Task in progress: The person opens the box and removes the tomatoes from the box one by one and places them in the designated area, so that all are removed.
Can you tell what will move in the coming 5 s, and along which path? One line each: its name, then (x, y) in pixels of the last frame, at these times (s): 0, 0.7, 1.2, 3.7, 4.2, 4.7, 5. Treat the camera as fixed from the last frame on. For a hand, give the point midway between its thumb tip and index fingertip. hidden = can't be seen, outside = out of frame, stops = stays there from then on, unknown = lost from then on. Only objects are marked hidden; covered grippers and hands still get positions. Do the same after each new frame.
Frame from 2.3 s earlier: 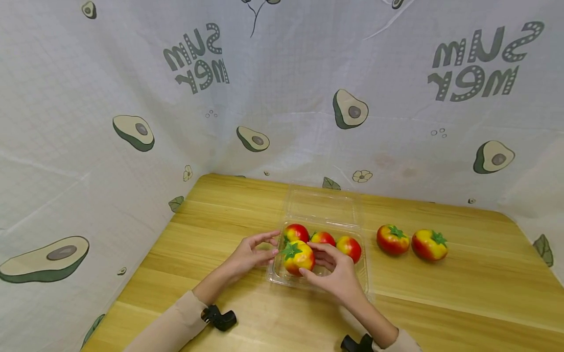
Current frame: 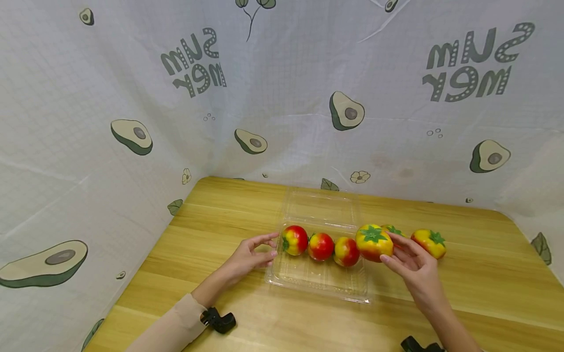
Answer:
red and yellow tomato: (375, 242) (395, 247) (412, 247) (471, 249) (473, 251) (470, 253) (468, 255)
right hand: (397, 247) (420, 250) (437, 251) (501, 254) (503, 257) (498, 257) (498, 258)

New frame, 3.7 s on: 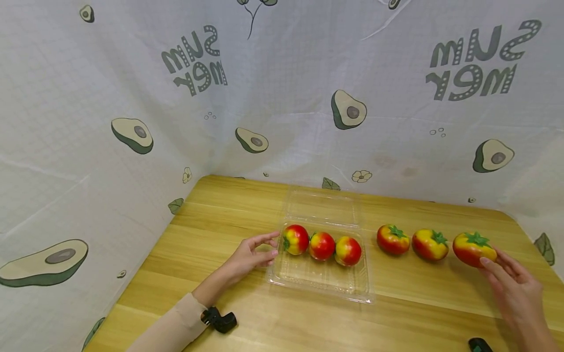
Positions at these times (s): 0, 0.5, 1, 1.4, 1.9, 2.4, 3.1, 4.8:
right hand: (504, 255) (506, 258) (502, 258) (501, 259) (500, 260) (498, 256) (499, 259) (514, 263)

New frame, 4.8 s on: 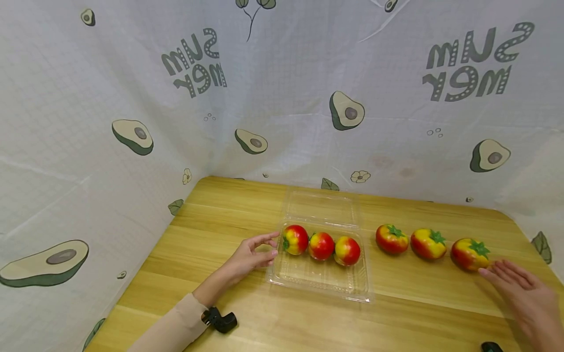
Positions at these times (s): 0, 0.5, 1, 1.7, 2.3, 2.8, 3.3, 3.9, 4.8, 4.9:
right hand: (511, 261) (512, 257) (484, 254) (440, 248) (403, 246) (384, 245) (370, 246) (360, 248) stops

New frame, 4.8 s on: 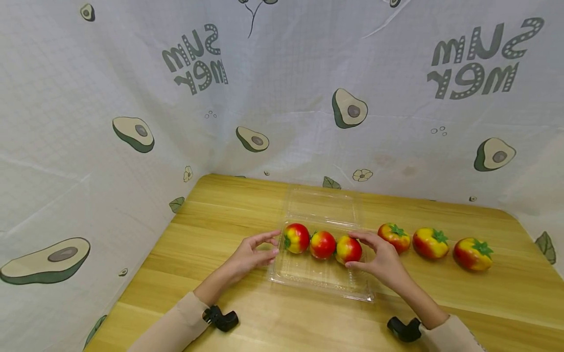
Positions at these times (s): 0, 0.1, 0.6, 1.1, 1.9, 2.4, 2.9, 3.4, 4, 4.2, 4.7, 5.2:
red and yellow tomato: (349, 250) (349, 250) (349, 250) (349, 250) (350, 246) (354, 242) (356, 242) (359, 242) (360, 242) (364, 242) (375, 241) (384, 244)
right hand: (359, 251) (359, 251) (359, 251) (359, 251) (360, 247) (365, 243) (371, 242) (374, 243) (377, 243) (382, 242) (394, 241) (404, 244)

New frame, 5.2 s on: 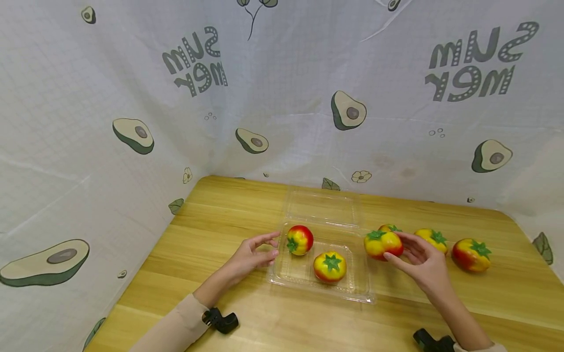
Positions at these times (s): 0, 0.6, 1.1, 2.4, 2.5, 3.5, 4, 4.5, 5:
red and yellow tomato: (383, 245) (394, 253) (397, 261) (395, 267) (395, 267) (399, 271) (396, 272) (399, 274) (401, 277)
right hand: (403, 245) (414, 255) (416, 262) (414, 271) (415, 271) (418, 272) (417, 274) (419, 276) (420, 279)

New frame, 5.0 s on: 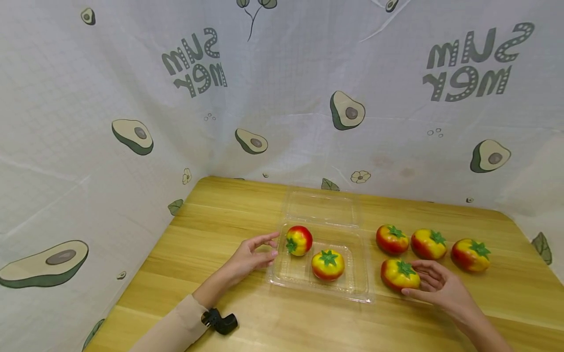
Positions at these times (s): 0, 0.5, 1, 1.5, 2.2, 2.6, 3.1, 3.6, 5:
right hand: (419, 278) (419, 276) (417, 272) (405, 259) (363, 260) (350, 258) (343, 261) stops

